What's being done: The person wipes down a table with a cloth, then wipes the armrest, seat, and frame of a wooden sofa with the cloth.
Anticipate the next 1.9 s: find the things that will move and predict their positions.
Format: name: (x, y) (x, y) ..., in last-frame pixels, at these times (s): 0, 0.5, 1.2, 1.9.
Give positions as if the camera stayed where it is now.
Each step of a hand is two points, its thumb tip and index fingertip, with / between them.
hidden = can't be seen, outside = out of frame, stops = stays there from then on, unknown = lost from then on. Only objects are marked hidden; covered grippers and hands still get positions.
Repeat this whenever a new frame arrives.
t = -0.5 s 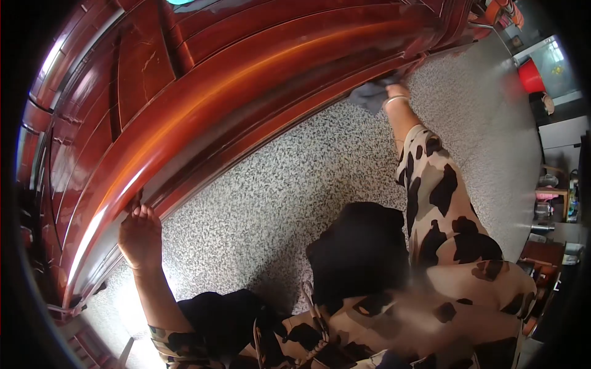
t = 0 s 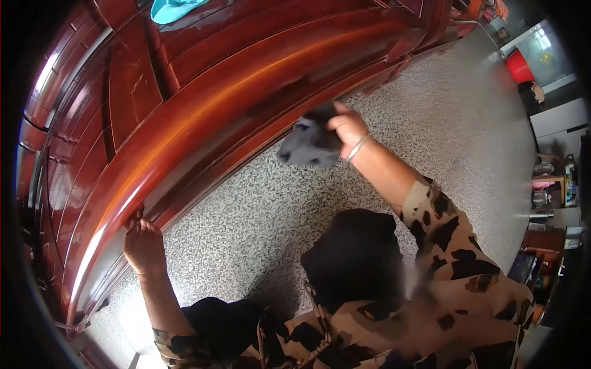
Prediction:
dark grey cloth: (311, 138) (334, 107) (382, 73) (369, 77)
left hand: (132, 224)/(134, 211) (130, 233)/(135, 222) (138, 230)/(144, 222) (154, 220)/(160, 212)
right hand: (328, 120)/(322, 96) (325, 98)/(334, 82) (381, 61)/(393, 47) (377, 63)/(382, 55)

